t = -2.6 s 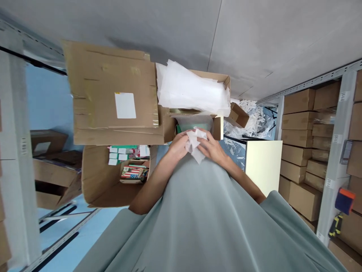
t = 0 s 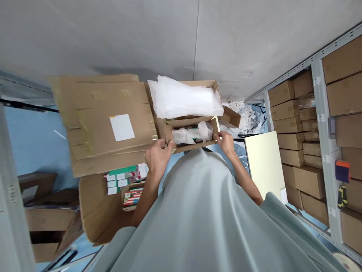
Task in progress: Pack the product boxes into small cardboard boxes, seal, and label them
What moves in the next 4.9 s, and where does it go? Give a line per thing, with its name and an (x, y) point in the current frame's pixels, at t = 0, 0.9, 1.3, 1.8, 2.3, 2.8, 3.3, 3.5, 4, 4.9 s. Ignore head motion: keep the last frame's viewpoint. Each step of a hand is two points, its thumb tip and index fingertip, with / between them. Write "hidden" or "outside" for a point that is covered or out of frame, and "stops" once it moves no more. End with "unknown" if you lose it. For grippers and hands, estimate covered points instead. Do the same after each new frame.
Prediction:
small cardboard box: (191, 134) (262, 163) (284, 175) (281, 173) (285, 174) (280, 173) (279, 172) (281, 172) (285, 172) (285, 172)
crumpled white foam piece: (205, 131) (261, 167) (279, 179) (279, 174) (279, 174) hidden hidden hidden hidden hidden
white foam wrapping sheet: (184, 136) (254, 156) (277, 167) (278, 169) (278, 169) hidden hidden hidden hidden hidden
orange and blue tape dispenser: (342, 171) (342, 171) (342, 171) (342, 171) (342, 171) (342, 171) (342, 171) (342, 171) (342, 170) (308, 177)
left hand: (170, 141)/(165, 141) (248, 152)/(245, 153) (275, 162)/(271, 162) (267, 165)/(271, 158) (269, 163)/(282, 154) (271, 160)/(269, 158) (271, 159)/(270, 158) (271, 158)/(270, 158) (324, 164)/(326, 165) (300, 176)/(299, 175)
right hand: (216, 135)/(217, 137) (261, 176)/(258, 177) (277, 185)/(274, 185) (269, 179)/(274, 177) (274, 177)/(285, 182) (276, 181)/(273, 177) (274, 180)/(273, 177) (274, 179)/(273, 176) (334, 173)/(341, 171) (306, 179)/(302, 176)

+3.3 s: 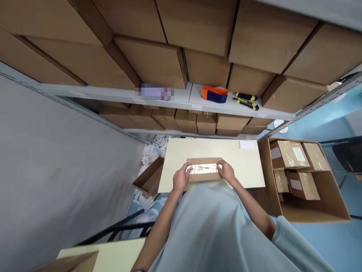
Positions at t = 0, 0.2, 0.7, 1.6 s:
orange and blue tape dispenser: (215, 94) (215, 94) (213, 93) (211, 146)
left hand: (191, 167)/(191, 165) (189, 168)/(191, 165) (202, 113)/(204, 109) (205, 160)/(206, 158)
right hand: (219, 167)/(216, 165) (219, 167)/(215, 167) (213, 107)/(214, 96) (210, 155)/(210, 151)

